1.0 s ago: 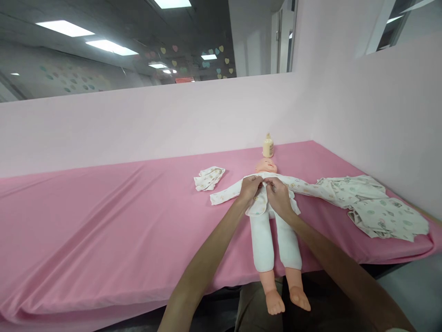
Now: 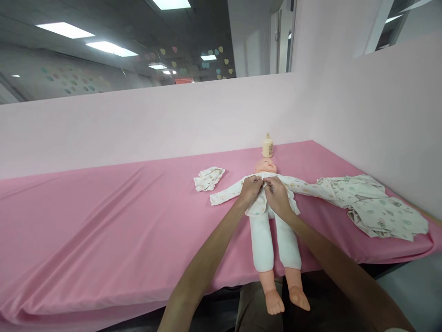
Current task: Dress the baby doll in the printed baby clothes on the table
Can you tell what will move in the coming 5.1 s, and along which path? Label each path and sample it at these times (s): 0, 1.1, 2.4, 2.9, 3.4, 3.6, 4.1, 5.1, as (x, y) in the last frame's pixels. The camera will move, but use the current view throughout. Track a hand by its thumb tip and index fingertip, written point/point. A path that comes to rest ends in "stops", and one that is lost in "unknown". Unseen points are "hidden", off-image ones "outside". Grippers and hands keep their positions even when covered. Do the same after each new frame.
left hand: (264, 183)/(262, 185) (266, 184)/(263, 187) (266, 195)/(267, 200) (258, 190)/(261, 190) (266, 193)/(268, 197) (268, 194)/(269, 199) (266, 196)/(269, 201) (269, 199)/(267, 203)
right hand: (269, 187)/(261, 182) (268, 186)/(264, 186) (279, 197)/(275, 198) (280, 196)/(277, 197) (278, 195)/(275, 196) (278, 195)/(274, 195) (277, 198)/(272, 198) (277, 203)/(268, 198)

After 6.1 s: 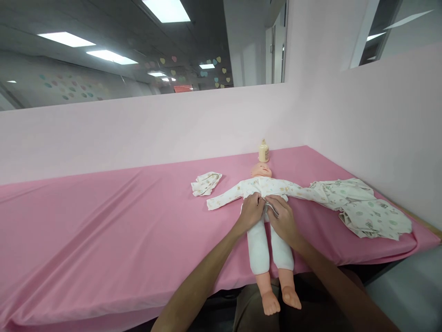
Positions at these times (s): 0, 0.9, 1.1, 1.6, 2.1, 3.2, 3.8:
printed baby shirt: (264, 189) (265, 189) (264, 189) (265, 189) (265, 189) (266, 190) (274, 181)
left hand: (261, 198)/(260, 205) (263, 202)/(261, 207) (264, 202)/(261, 208) (265, 202)/(264, 206) (263, 200)/(262, 204) (263, 204)/(264, 204) (247, 213)/(248, 214)
right hand: (271, 207)/(263, 198) (273, 209)/(263, 200) (274, 209)/(263, 199) (274, 209)/(262, 198) (273, 210)/(264, 196) (274, 207)/(266, 203) (280, 186)/(281, 193)

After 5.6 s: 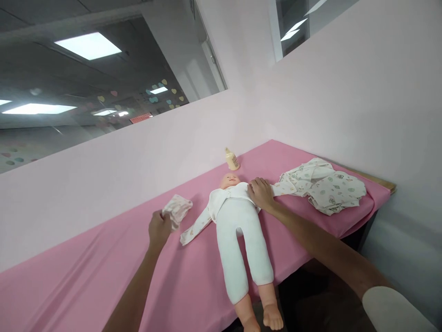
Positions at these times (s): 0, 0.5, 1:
printed baby pants: (177, 210) (198, 250) (196, 238)
left hand: (167, 212)/(167, 215) (217, 205)/(216, 208) (198, 224)/(185, 232)
right hand: (250, 185)/(251, 188) (222, 214)/(214, 198) (240, 205)/(240, 210)

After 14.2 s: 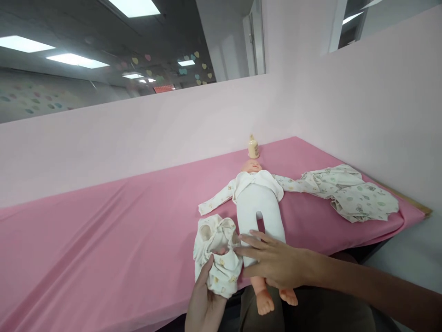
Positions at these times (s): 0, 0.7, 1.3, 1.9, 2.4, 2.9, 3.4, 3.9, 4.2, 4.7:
baby doll: (258, 207) (248, 212) (252, 215) (251, 218) (250, 217) (251, 219) (251, 217) (250, 216) (250, 214) (248, 209)
printed baby pants: (218, 254) (221, 295) (225, 296) (218, 297) (225, 285) (225, 286) (225, 271) (223, 262) (222, 257) (219, 247)
left hand: (216, 260)/(218, 243) (213, 288)/(222, 264) (213, 294)/(223, 265) (220, 284)/(230, 257) (223, 302)/(228, 273) (234, 323)/(236, 297) (238, 303)/(238, 303) (216, 280)/(210, 271) (207, 277)/(200, 268) (199, 273)/(193, 267)
right hand: (265, 277)/(250, 281) (229, 277)/(217, 262) (247, 280)/(223, 284) outside/(223, 324) (235, 285)/(237, 288) (240, 292)/(245, 291) (240, 276)/(235, 271) unknown

